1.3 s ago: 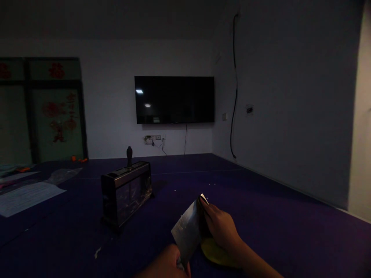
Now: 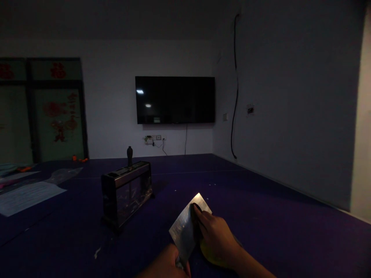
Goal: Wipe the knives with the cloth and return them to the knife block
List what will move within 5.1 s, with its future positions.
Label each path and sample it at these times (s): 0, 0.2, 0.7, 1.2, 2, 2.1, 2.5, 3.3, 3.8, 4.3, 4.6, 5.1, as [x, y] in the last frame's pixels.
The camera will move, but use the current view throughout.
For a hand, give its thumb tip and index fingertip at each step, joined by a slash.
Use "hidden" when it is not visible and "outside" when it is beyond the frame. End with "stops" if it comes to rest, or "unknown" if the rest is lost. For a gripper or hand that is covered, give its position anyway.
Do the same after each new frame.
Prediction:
yellow and gray cloth: [205, 246] [204, 248] [203, 253] [207, 250] [203, 253] [203, 253] [209, 249] [205, 250] [206, 249] [211, 248] [207, 249] [205, 252]
left hand: outside/[188, 272] outside/[187, 271] outside/[188, 265] outside/[187, 277] outside/[189, 261] outside/[189, 262] outside/[189, 273] outside/[188, 268] outside/[188, 272] outside/[188, 268] outside/[188, 270] outside/[189, 264]
right hand: [203, 223]/[192, 208] [201, 228]/[189, 212] [199, 237]/[184, 219] [203, 224]/[191, 208] [198, 235]/[185, 219] [198, 237]/[184, 221] [205, 219]/[194, 206] [202, 227]/[190, 212] [203, 224]/[193, 214] [207, 220]/[196, 208] [204, 224]/[193, 211] [201, 233]/[188, 220]

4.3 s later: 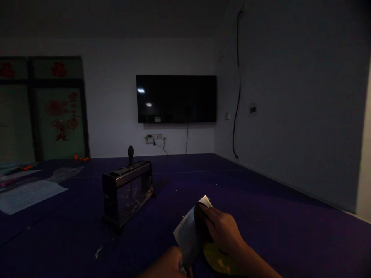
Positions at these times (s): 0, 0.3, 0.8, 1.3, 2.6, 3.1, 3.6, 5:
steel cleaver: [190, 234] [187, 233] [185, 232] [187, 231] [188, 232] [186, 230] stops
yellow and gray cloth: [212, 249] [208, 250] [206, 253] [213, 246] [212, 249] [212, 245] [204, 249] [209, 246]
right hand: [208, 220]/[197, 208] [205, 224]/[194, 212] [202, 234]/[189, 221] [212, 217]/[202, 206] [209, 217]/[199, 205] [212, 215]/[203, 203] [200, 234]/[189, 217] [209, 217]/[202, 204]

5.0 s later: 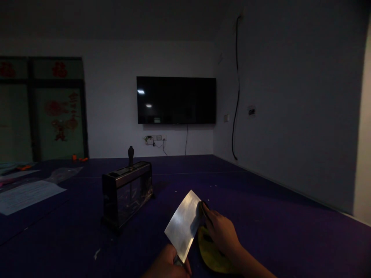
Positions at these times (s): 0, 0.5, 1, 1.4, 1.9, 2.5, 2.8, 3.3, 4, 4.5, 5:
steel cleaver: [183, 230] [181, 228] [183, 226] [189, 225] [193, 217] [188, 233] [184, 230] [175, 222] [175, 221] [182, 222] [185, 223]
yellow and gray cloth: [209, 247] [204, 252] [199, 249] [187, 257] [190, 248] [213, 249] [211, 246] [206, 250] [206, 250] [203, 246] [206, 251]
left hand: outside/[187, 269] outside/[187, 266] [185, 277]/[187, 255] [195, 251]/[196, 251] [194, 264]/[193, 260] outside/[188, 273] outside/[188, 269] [183, 259]/[185, 257] [172, 249]/[173, 244] [174, 254]/[176, 246] [178, 254]/[176, 243]
right hand: [208, 218]/[201, 205] [200, 237]/[188, 220] [185, 265]/[174, 247] [188, 259]/[175, 241] [195, 244]/[182, 224] [212, 214]/[204, 201] [211, 218]/[203, 205] [204, 235]/[189, 221] [202, 219]/[195, 221] [208, 211]/[200, 220] [202, 213]/[199, 225]

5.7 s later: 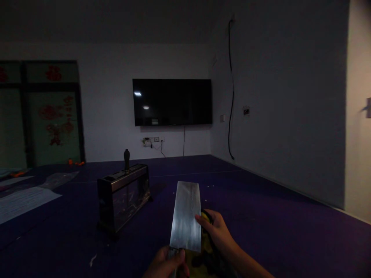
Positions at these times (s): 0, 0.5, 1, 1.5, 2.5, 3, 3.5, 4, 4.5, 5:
steel cleaver: [185, 224] [181, 223] [178, 223] [177, 223] [173, 219] [174, 220] [175, 220] [176, 221] [177, 221] [180, 225]
yellow and gray cloth: [205, 252] [213, 243] [218, 231] [217, 230] [213, 232] [212, 232] [212, 231] stops
left hand: [181, 248]/[182, 259] [167, 233]/[177, 261] [170, 234]/[177, 259] [176, 239]/[173, 267] [170, 231]/[173, 253] [171, 231]/[173, 254] unknown
right hand: [195, 216]/[201, 225] [207, 208]/[204, 202] [197, 232]/[186, 219] [197, 234]/[184, 219] [196, 252]/[179, 236] [196, 252]/[179, 235] [195, 251]/[178, 235] [195, 244]/[180, 230] [195, 239]/[182, 224] [200, 225]/[190, 210]

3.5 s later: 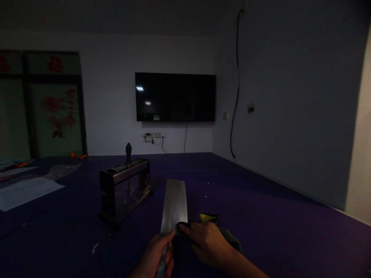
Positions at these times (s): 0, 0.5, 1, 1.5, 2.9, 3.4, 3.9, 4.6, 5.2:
steel cleaver: [176, 214] [177, 215] [178, 215] [180, 219] [181, 220] [181, 220] [181, 220] [187, 225] [185, 223]
yellow and gray cloth: [212, 226] [214, 226] [214, 226] [215, 225] [203, 222] [202, 222] [202, 224] [211, 230] [203, 224]
right hand: [194, 244]/[178, 228] [195, 238]/[180, 223] [194, 233]/[182, 218] [200, 219]/[190, 205] [201, 214]/[194, 205] [200, 217]/[192, 209] [199, 220]/[191, 212] [206, 209]/[201, 197] [202, 220]/[193, 205]

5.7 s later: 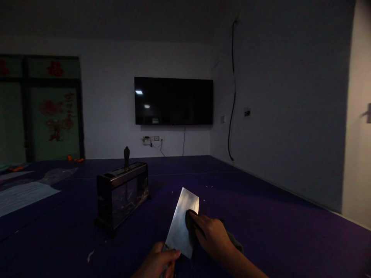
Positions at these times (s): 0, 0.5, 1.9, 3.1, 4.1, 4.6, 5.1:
steel cleaver: [181, 228] [185, 231] [182, 228] [185, 231] stops
yellow and gray cloth: [198, 231] [208, 235] [200, 230] [206, 236] [207, 234] [202, 230] [200, 231]
left hand: [178, 249]/[176, 260] [180, 253]/[177, 256] [178, 249]/[175, 254] [181, 254]/[177, 256] stops
right hand: [199, 230]/[188, 214] [206, 216]/[198, 202] [199, 226]/[190, 213] [204, 220]/[196, 210] [205, 218]/[197, 206] [203, 219]/[195, 206] [200, 222]/[191, 211]

